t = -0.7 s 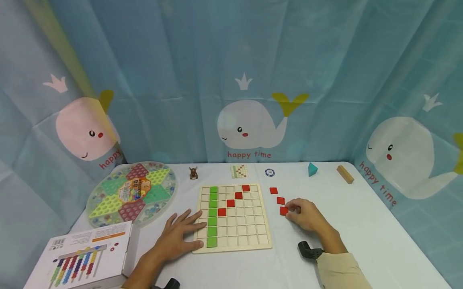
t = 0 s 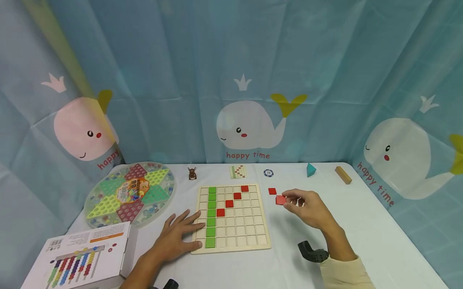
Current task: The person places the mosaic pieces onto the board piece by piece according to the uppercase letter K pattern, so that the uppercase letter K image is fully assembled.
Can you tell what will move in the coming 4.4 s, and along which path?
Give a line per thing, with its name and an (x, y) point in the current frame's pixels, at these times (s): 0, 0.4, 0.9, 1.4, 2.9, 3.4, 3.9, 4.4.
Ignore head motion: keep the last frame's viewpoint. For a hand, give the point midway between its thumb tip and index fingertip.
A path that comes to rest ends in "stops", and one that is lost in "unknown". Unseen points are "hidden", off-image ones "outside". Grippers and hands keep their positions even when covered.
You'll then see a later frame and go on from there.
red square mosaic tile: (282, 199) (277, 197) (243, 200) (232, 210) (230, 221) stops
red square mosaic tile: (279, 202) (279, 202) (279, 202) (279, 202) (279, 202) (279, 202) (279, 199) (285, 191)
right hand: (280, 203) (275, 200) (240, 203) (229, 214) (253, 191) (276, 191) (277, 202) (283, 193)

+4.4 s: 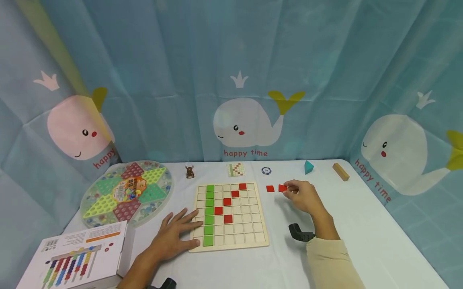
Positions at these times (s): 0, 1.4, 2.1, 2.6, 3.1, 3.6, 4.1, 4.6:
red square mosaic tile: (283, 189) (241, 218) (238, 227) stops
right hand: (281, 190) (239, 222) (235, 231) (235, 225) (261, 188) (267, 188) (268, 190) (271, 187)

